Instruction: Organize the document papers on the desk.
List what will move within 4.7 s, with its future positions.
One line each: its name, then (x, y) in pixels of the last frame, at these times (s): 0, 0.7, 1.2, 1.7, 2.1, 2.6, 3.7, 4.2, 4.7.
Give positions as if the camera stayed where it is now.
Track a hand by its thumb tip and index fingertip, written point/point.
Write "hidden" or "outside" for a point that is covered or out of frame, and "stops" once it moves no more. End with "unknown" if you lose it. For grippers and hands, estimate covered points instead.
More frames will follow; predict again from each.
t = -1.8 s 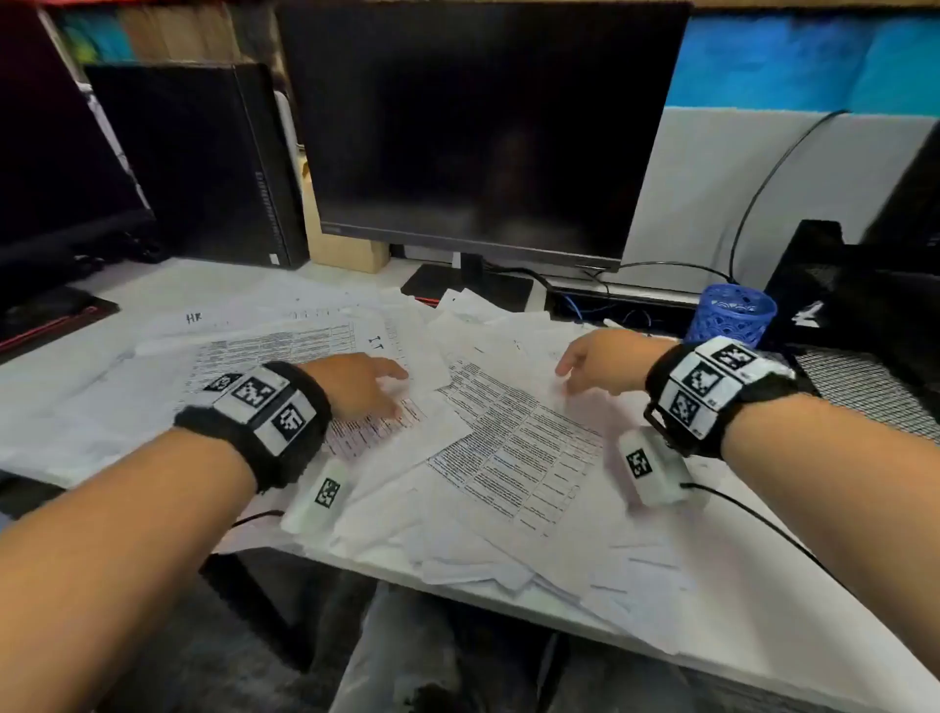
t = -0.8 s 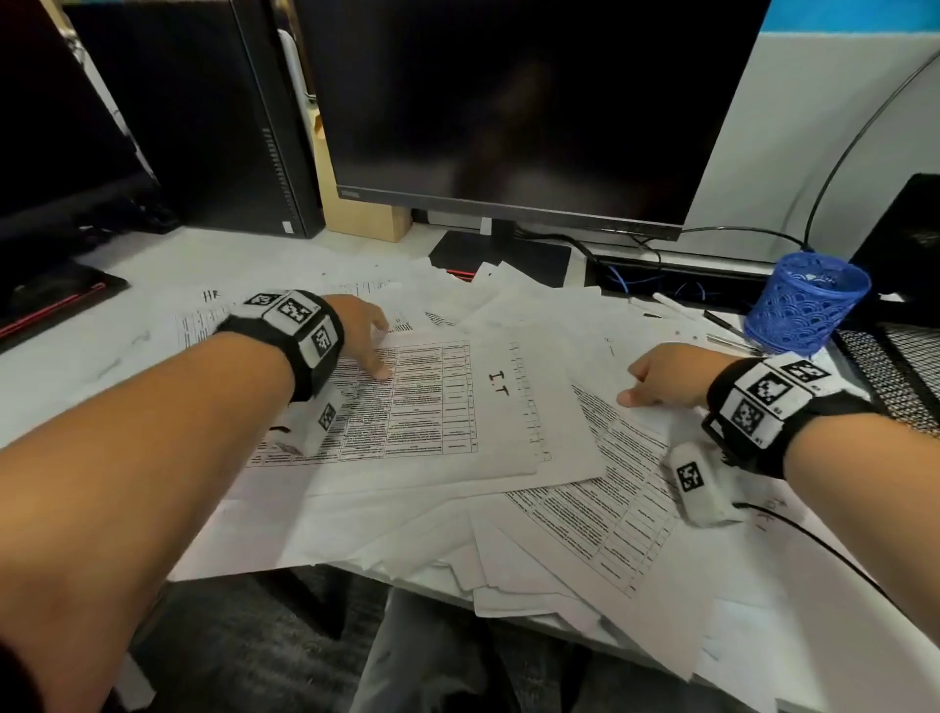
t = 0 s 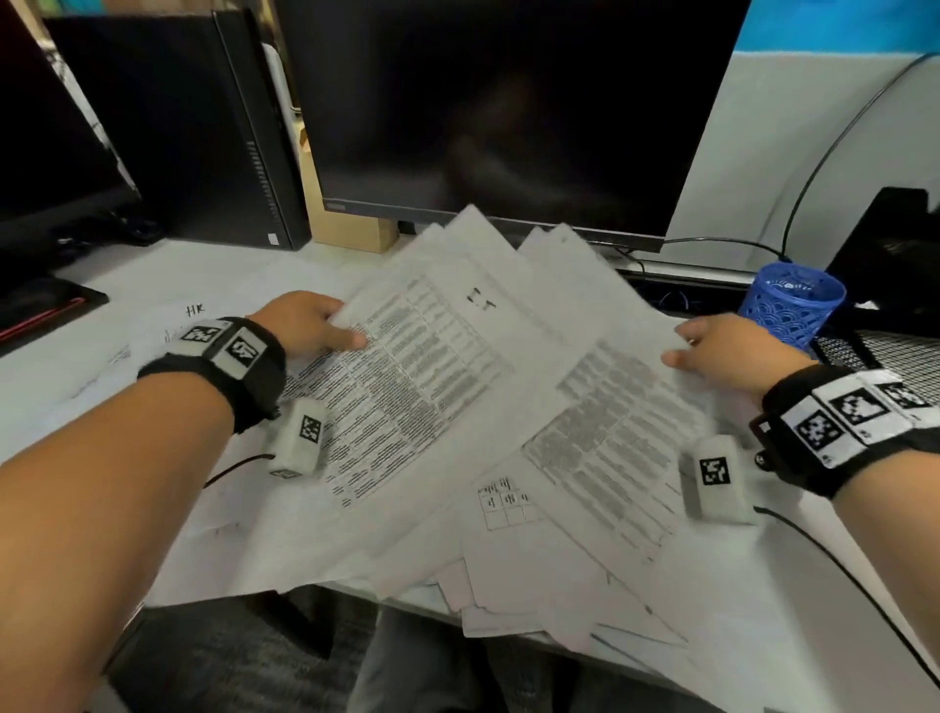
paper stack with I.T and Admin sheets: (470, 397) (536, 263) (303, 269) (498, 366) (519, 401) (527, 270) (546, 298) (577, 301) (641, 268)
left hand: (373, 339)/(367, 333) (371, 291)/(382, 292) (223, 280)/(239, 285) (399, 294)/(395, 294) (404, 314)/(403, 295) (338, 252)/(347, 262) (435, 260)/(442, 255) (470, 256)/(429, 220) (525, 239)/(509, 194)
right hand: (664, 350)/(676, 347) (830, 212)/(812, 218) (789, 330)/(768, 330) (711, 360)/(697, 362) (700, 378)/(708, 394) (764, 318)/(748, 306) (702, 353)/(694, 327) (726, 305)/(701, 299) (732, 304)/(735, 262)

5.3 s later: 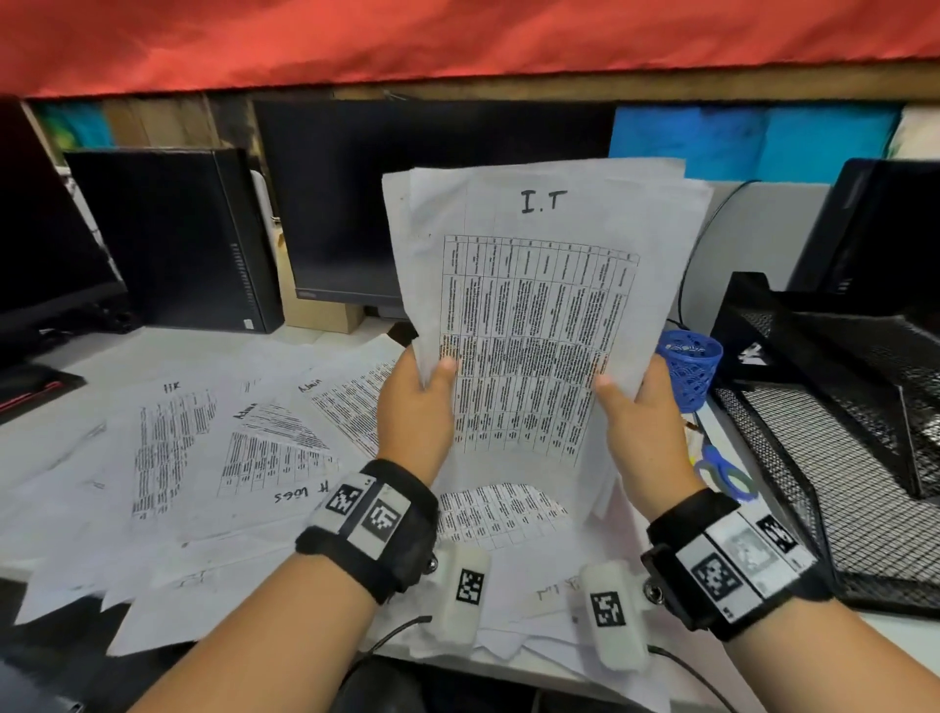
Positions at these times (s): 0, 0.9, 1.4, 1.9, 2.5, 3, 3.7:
paper stack with I.T and Admin sheets: (532, 345) (557, 481) (560, 482) (559, 449) (486, 344) (532, 319) (540, 352)
left hand: (447, 354)/(452, 341) (368, 425)/(307, 431) (332, 406)/(304, 396) (237, 289)/(235, 287) (389, 313)/(393, 314) (426, 320)/(412, 288) (432, 349)/(442, 331)
right hand: (603, 375)/(612, 344) (613, 475)/(615, 488) (622, 492)/(618, 486) (621, 443)/(616, 439) (584, 392)/(570, 369) (621, 351)/(618, 320) (634, 381)/(636, 359)

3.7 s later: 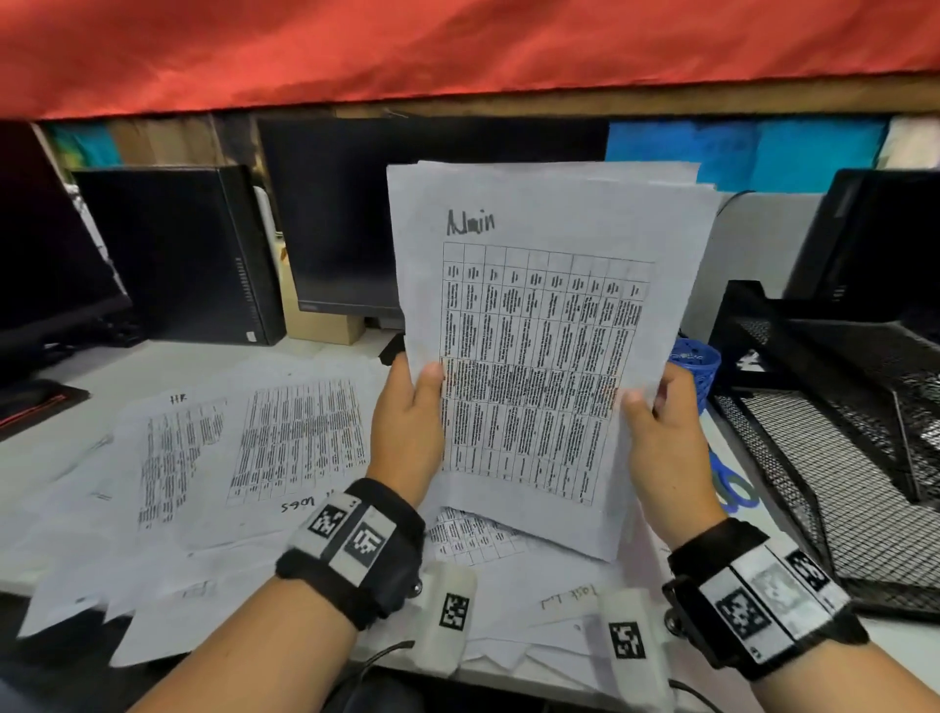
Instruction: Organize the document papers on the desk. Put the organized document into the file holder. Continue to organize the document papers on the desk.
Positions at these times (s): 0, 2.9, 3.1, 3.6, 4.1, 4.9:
paper stack with I.T and Admin sheets: (539, 360) hidden hidden hidden (864, 332) hidden
paper stack labeled IT Logs: (298, 437) (298, 437) (298, 437) (298, 437) (298, 437) (330, 446)

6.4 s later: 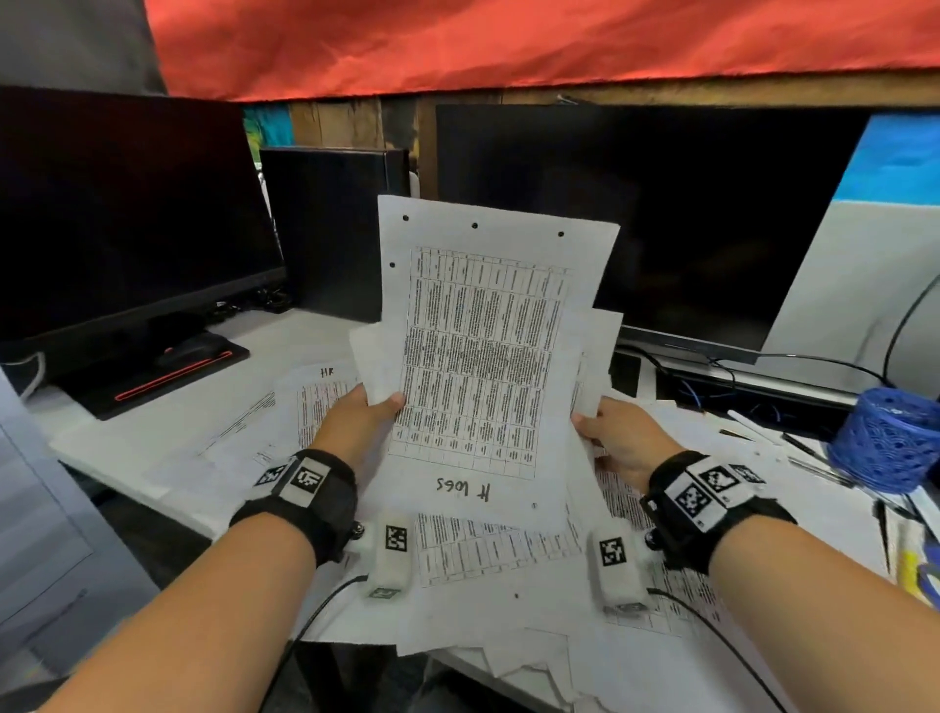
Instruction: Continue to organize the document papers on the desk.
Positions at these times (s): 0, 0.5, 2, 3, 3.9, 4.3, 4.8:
paper stack labeled IT Logs: (482, 368) (491, 380) (384, 366) (375, 355) (464, 357) (493, 422) (574, 372)
left hand: (403, 395)/(408, 384) (425, 394)/(422, 391) (354, 397)/(348, 405) (345, 389)/(336, 380) (424, 394)/(420, 392) (437, 432)/(425, 432) (497, 353)/(504, 344)
right hand: (571, 414)/(559, 412) (568, 403)/(555, 382) (714, 396)/(715, 399) (763, 387)/(747, 392) (656, 403)/(654, 401) (741, 377)/(744, 386) (737, 366)/(752, 386)

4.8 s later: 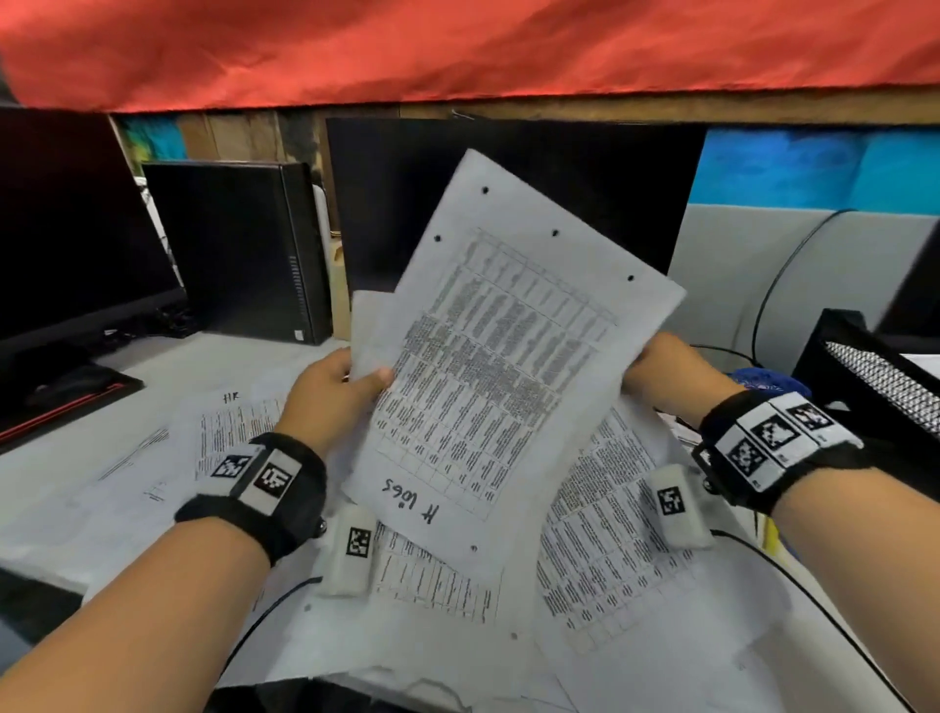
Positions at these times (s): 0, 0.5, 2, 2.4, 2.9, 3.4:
paper stack labeled IT Logs: (492, 375) (449, 374) (531, 358) (526, 365) (561, 329) (535, 343)
left hand: (387, 365)/(395, 355) (370, 386)/(374, 365) (450, 324)/(439, 293) (443, 311)/(442, 298) (494, 295)/(469, 282) (466, 336)/(451, 323)
right hand: (615, 359)/(627, 376) (609, 459)/(606, 450) (627, 218)/(694, 125) (621, 243)/(687, 171) (619, 324)/(626, 309) (639, 226)/(640, 184)

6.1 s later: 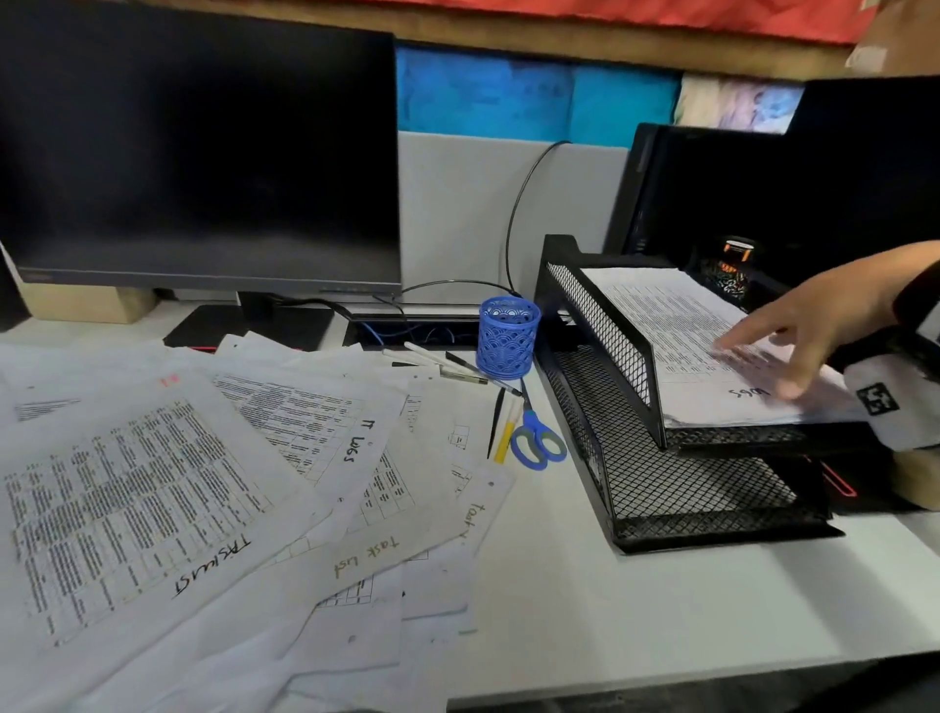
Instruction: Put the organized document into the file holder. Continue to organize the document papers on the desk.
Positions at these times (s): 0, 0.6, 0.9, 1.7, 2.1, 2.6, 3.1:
paper stack with Tasklist and HR sheets: (125, 507) (125, 507) (125, 507) (87, 522) (112, 474) (36, 539) outside

